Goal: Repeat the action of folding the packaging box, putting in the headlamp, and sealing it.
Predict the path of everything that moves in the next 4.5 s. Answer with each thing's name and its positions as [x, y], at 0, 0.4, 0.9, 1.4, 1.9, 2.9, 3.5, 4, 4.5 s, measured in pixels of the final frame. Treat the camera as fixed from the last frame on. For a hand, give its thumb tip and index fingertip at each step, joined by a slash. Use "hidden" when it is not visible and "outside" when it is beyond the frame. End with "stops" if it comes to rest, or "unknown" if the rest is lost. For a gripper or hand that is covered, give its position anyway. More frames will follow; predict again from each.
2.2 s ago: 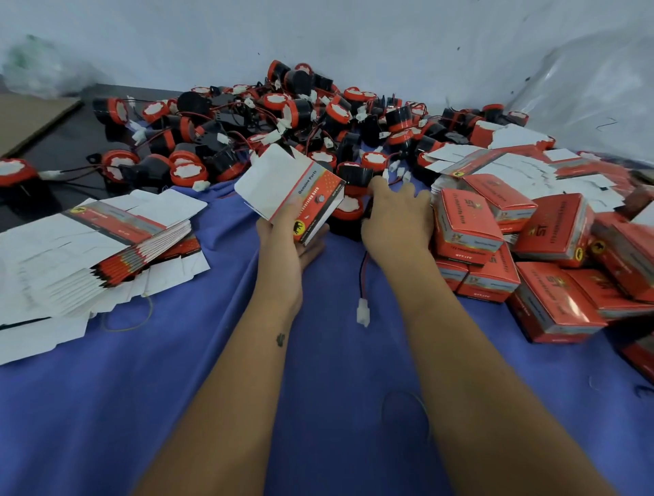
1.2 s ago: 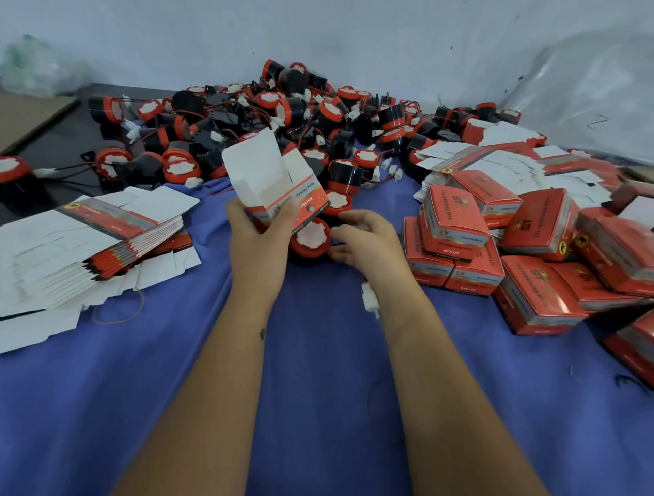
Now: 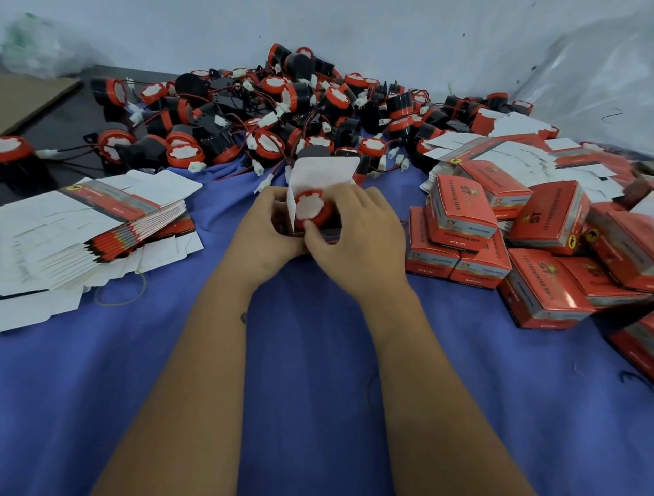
red cardboard packaging box: [317, 205] [307, 210] [312, 209] [317, 212] [317, 212] [319, 218] [313, 229] [316, 222] [316, 223]
red and black headlamp: [313, 208] [297, 213] [300, 213] [302, 215] [306, 216] [304, 217] hidden hidden hidden
left hand: [317, 239]/[304, 198] [305, 213]/[299, 181] [306, 208]/[303, 182] [311, 213]/[311, 187] [315, 212]/[312, 193] [282, 195]/[309, 199] [286, 205]/[299, 193] [310, 224]/[315, 192] [299, 214]/[310, 191]
right hand: [309, 218]/[323, 200] [339, 199]/[351, 223] [346, 213]/[340, 235] [332, 189]/[339, 187] [331, 215]/[338, 226] [338, 212]/[342, 199] [354, 226]/[328, 206] [322, 222]/[321, 200] [334, 215]/[329, 206]

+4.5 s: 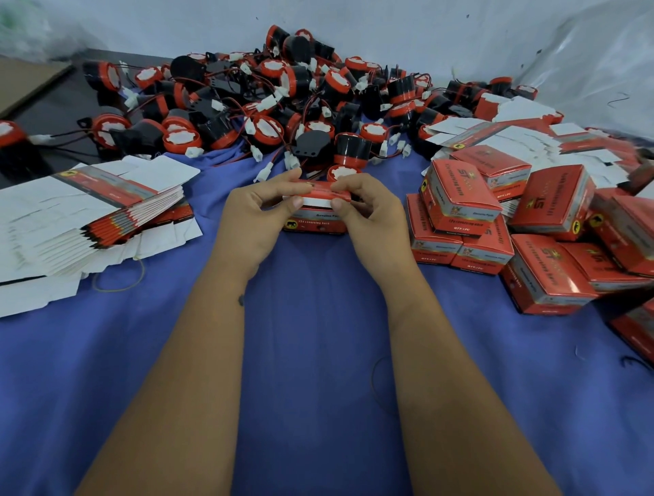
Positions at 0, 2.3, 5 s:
red cardboard packaging box: [317, 208] [525, 199] [525, 199]
red cardboard packaging box: [105, 186] [105, 186] [329, 200]
left hand: [299, 199]/[310, 176] [315, 170]/[338, 154] unknown
right hand: [335, 200]/[330, 191] [366, 198]/[363, 156] [338, 199]/[342, 166]

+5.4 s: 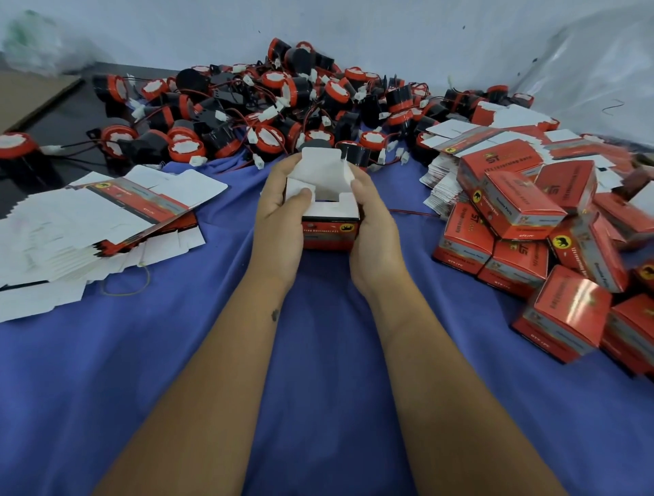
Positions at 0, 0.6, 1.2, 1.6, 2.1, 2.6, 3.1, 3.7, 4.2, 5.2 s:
red cardboard packaging box: [327, 208] [329, 212] [342, 202] [335, 192] [257, 153] [284, 168] [316, 195] [315, 200] [317, 204] [326, 214]
red and black headlamp: [340, 186] [340, 186] [340, 186] [340, 186] [340, 186] [348, 189] [344, 184] [317, 195] [304, 203] [311, 216]
right hand: [349, 184]/[333, 163] [338, 212]/[337, 182] [377, 165]/[348, 149] [368, 188]/[357, 159] [341, 207]/[358, 169] [323, 193]/[337, 179] [334, 197]/[355, 148] [319, 221]/[323, 190] [361, 187]/[371, 225] [342, 195]/[334, 191]

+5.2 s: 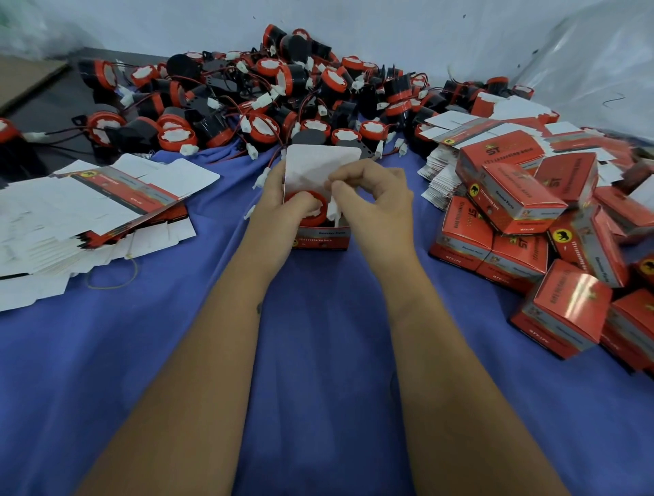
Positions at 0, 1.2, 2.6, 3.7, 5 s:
red cardboard packaging box: [321, 205] [318, 201] [325, 203] [323, 205] [424, 217]
left hand: [315, 202]/[313, 164] [315, 195]/[309, 169] [315, 211]/[310, 175] [299, 200]/[315, 174] [257, 198]/[271, 188]
right hand: [339, 186]/[330, 181] [333, 206]/[319, 187] [334, 210]/[336, 182] [340, 203]/[339, 199] [330, 213]/[346, 195]

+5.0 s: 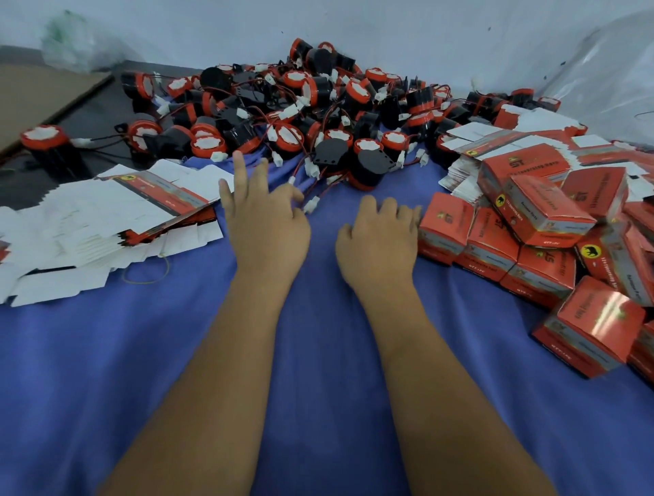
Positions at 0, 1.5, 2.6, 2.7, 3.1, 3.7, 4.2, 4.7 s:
red cardboard packaging box: [158, 194] [327, 175] [342, 195] [344, 196] [353, 201] [352, 215] [352, 210] [362, 196]
left hand: [282, 204]/[295, 195] [277, 147]/[282, 148] [306, 160]/[320, 132] [313, 163]/[341, 146] [333, 181]/[346, 154] [327, 192]/[345, 181] [340, 203]/[343, 163] [348, 167]/[343, 132]
right hand: [351, 221]/[367, 204] [365, 197]/[360, 204] [356, 176]/[389, 138] [351, 176]/[385, 140] [356, 188]/[365, 162] [365, 196]/[361, 185] [363, 206]/[370, 178] [382, 171]/[369, 168]

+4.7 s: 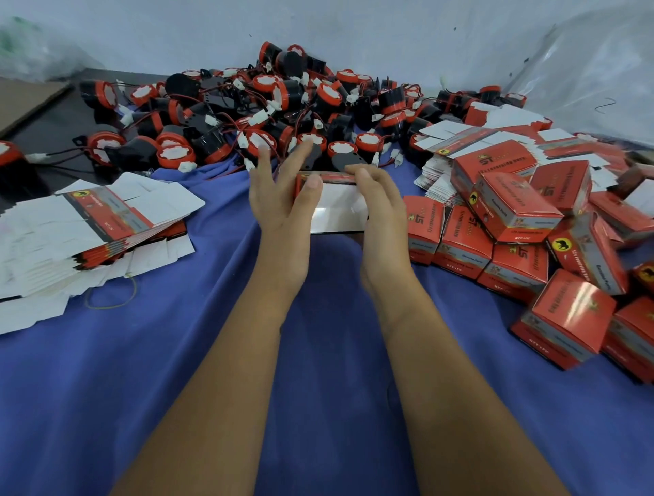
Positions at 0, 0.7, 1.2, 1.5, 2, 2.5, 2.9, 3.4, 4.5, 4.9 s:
red cardboard packaging box: [334, 202] [242, 171] [275, 173] [277, 172] [270, 159] [281, 167] [311, 188] [320, 193] [334, 213] [333, 211]
red and black headlamp: [346, 162] [346, 162] [332, 155] [336, 194] [337, 217] [334, 223] [341, 181] [316, 208] [318, 219] [315, 218]
left hand: [317, 173]/[311, 137] [258, 173]/[233, 179] [276, 173]/[276, 178] [278, 173]/[280, 176] [279, 167]/[266, 166] [300, 181]/[271, 177] [329, 223]/[301, 195] [321, 228]/[301, 194] [318, 210]/[321, 188] [316, 211]/[321, 188]
right hand: [354, 175]/[340, 173] [383, 201]/[400, 184] [331, 189]/[338, 153] [318, 198]/[337, 183] [355, 209]/[370, 202] [324, 239]/[334, 195] [328, 204]/[358, 150] [316, 217]/[321, 200] [363, 172]/[326, 186] [346, 196]/[347, 172]

